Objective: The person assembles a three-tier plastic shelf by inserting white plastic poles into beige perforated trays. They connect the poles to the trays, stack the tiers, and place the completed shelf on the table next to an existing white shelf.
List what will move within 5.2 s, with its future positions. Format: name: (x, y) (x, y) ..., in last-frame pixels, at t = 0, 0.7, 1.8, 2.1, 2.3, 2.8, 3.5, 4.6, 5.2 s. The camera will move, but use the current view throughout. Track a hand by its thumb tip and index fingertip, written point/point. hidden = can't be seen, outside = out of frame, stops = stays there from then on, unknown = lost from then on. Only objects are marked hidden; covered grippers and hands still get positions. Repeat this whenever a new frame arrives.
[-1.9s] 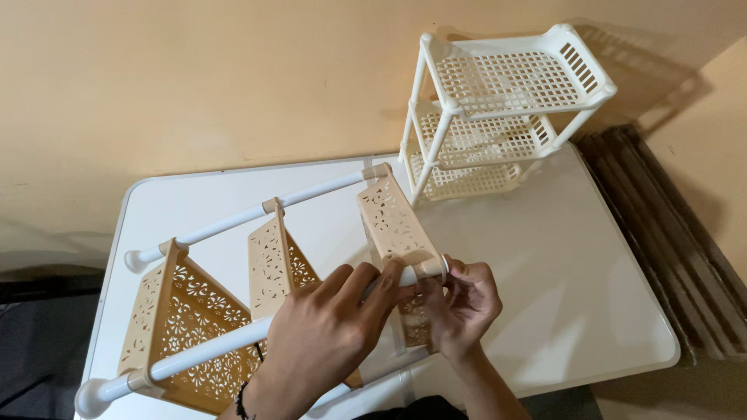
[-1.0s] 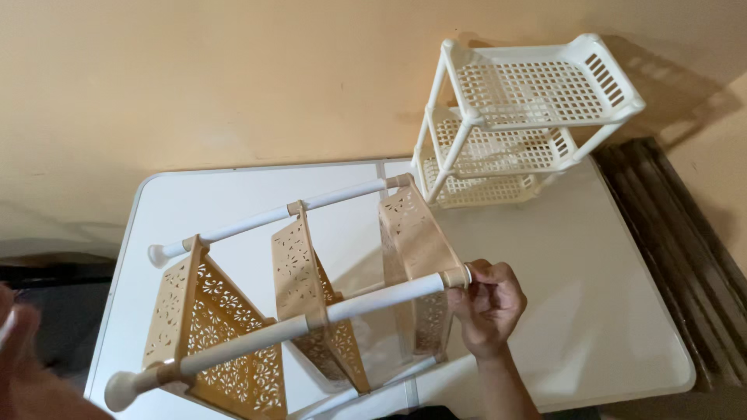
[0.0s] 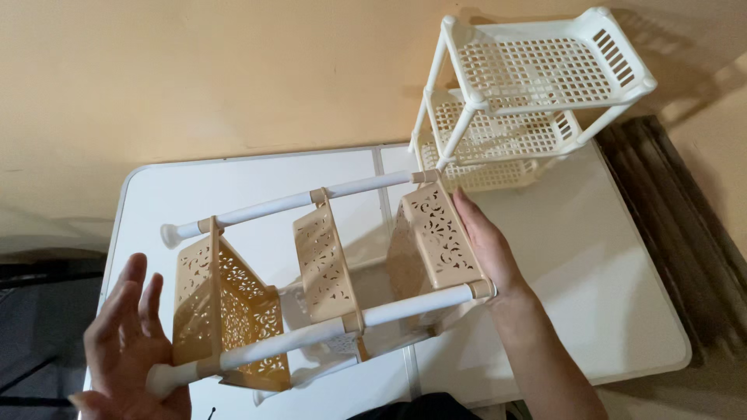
beige three-tier shelf with white poles: (327, 278) (318, 271) (304, 271) (303, 273) (314, 264) (317, 264) (318, 257) (337, 251) (332, 290)
left hand: (128, 363)/(159, 299) (160, 310)/(127, 276) (366, 273)/(379, 239) (374, 274)/(383, 239) (329, 277)/(329, 238) (116, 279)/(155, 221) (156, 307)/(168, 257) (165, 334)/(202, 280) (185, 235)/(195, 188)
right hand: (463, 190)/(427, 193) (448, 243)/(443, 211) (438, 258)/(449, 239) (433, 260)/(444, 240) (443, 252)/(453, 230) (448, 255)/(456, 232) (441, 226)/(407, 233) (429, 322)/(425, 303) (476, 199)/(438, 177)

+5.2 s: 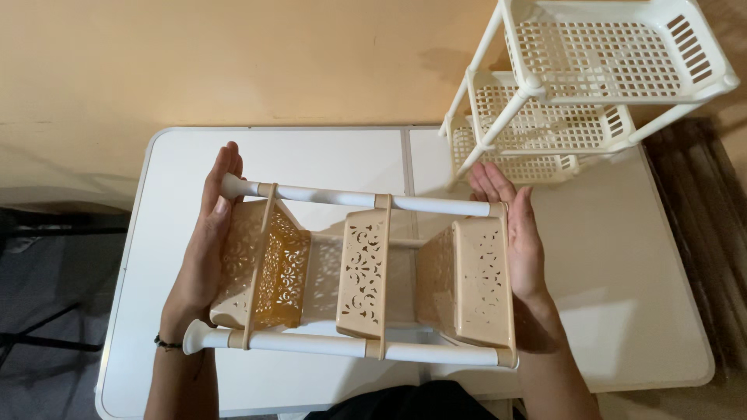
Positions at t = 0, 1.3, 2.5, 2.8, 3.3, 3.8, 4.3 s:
beige three-tier shelf with white poles: (364, 271) (347, 243) (362, 171) (357, 179) (353, 182) (357, 178) (356, 167)
left hand: (217, 199)/(226, 149) (196, 309)/(222, 239) (265, 263)/(278, 245) (269, 262)/(296, 220) (271, 261)/(311, 229) (269, 122)/(281, 103) (265, 112)/(272, 94)
right hand: (531, 189)/(485, 161) (471, 257)/(463, 216) (470, 272)/(493, 237) (474, 246)/(441, 227) (468, 241)/(427, 215) (418, 277)/(431, 261) (438, 247)/(444, 231)

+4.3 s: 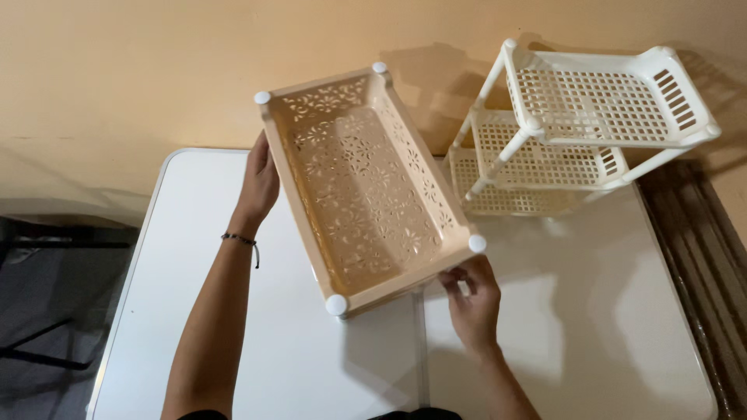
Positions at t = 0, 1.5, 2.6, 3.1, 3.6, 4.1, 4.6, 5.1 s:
beige three-tier shelf with white poles: (366, 196) (331, 139) (341, 135) stops
white three-tier lattice shelf: (570, 131) (570, 131) (573, 119) (555, 133) (536, 134) stops
left hand: (280, 141)/(287, 124) (253, 188)/(249, 176) (510, 209)/(486, 168) (505, 219)/(477, 179) (472, 236)/(447, 197) (431, 314)/(404, 271) (434, 351)/(413, 300) (421, 338)/(405, 293)
right hand: (439, 272)/(445, 257) (417, 190)/(419, 178) (600, 188)/(614, 166) (593, 201)/(603, 180) (569, 218)/(593, 203) (446, 317)/(483, 267) (466, 343)/(507, 286) (455, 337)/(489, 284)

